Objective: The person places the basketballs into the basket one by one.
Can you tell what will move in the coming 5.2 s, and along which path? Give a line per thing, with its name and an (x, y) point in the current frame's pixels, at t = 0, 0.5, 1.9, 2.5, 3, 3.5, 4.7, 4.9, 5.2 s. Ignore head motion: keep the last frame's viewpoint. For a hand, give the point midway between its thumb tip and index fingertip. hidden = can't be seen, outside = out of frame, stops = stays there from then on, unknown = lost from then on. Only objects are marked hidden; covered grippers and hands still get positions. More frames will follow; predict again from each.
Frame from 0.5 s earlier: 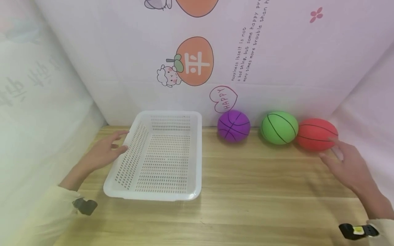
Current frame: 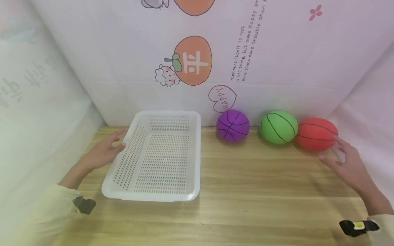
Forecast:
red basketball: (316, 134) (316, 134) (316, 134) (316, 134) (318, 133) (317, 133) (333, 144) (333, 147) (335, 150)
right hand: (331, 145) (336, 142) (342, 135) (336, 132) (331, 129) (328, 128) (344, 137) (344, 139) (347, 143)

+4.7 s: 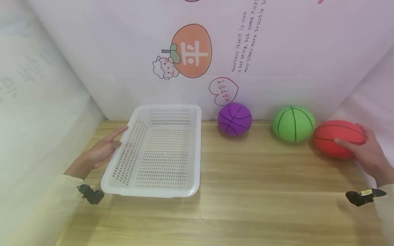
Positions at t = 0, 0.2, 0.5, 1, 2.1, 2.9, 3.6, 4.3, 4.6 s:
red basketball: (340, 139) (341, 141) (342, 145) (340, 151) (328, 156) (317, 153) (305, 149) (289, 145) (283, 144)
right hand: (352, 131) (352, 133) (356, 137) (352, 142) (341, 150) (330, 148) (317, 143) (301, 139) (294, 138)

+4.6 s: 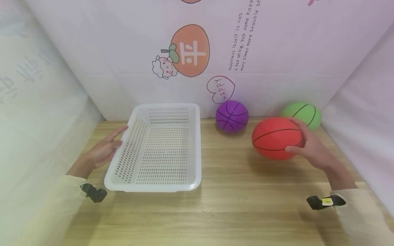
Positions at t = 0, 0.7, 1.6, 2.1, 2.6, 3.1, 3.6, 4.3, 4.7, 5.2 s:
red basketball: (278, 139) (262, 138) (246, 139) (233, 140) (223, 142) (213, 141) (203, 141) (187, 145) (180, 147) (173, 154)
right hand: (289, 132) (272, 131) (256, 132) (243, 133) (232, 135) (221, 135) (211, 134) (192, 139) (184, 142) (176, 151)

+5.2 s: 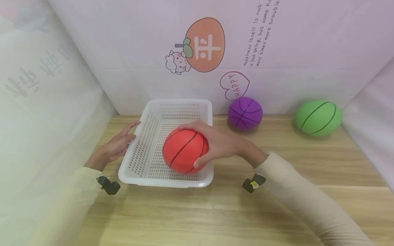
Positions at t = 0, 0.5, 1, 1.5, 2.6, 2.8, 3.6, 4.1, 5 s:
red basketball: (185, 151) (183, 156) (182, 158) (180, 161) (181, 162) (182, 162) (184, 160) stops
right hand: (188, 148) (185, 156) (184, 158) (181, 162) (183, 162) (184, 162) (185, 157) (191, 151) (212, 140)

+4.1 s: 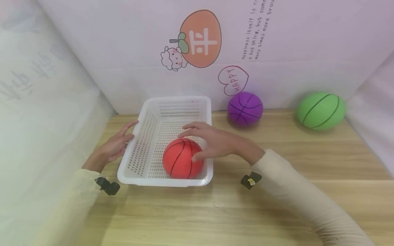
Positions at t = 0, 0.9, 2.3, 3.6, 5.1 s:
right hand: (189, 149) (210, 138) (248, 136) (282, 129) (319, 128)

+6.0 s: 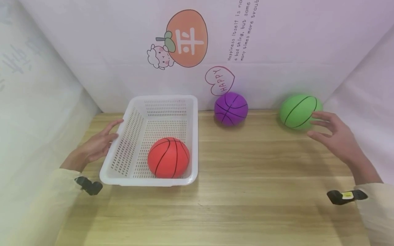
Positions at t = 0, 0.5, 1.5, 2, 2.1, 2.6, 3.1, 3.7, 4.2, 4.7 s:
green basketball: (301, 111) (301, 111) (301, 111) (301, 111) (300, 110) (300, 110) (300, 110) (301, 111) (298, 114) (292, 120)
right hand: (315, 123) (317, 121) (319, 117) (315, 113) (314, 112) (311, 109) (310, 108) (310, 107) (306, 108) (301, 115)

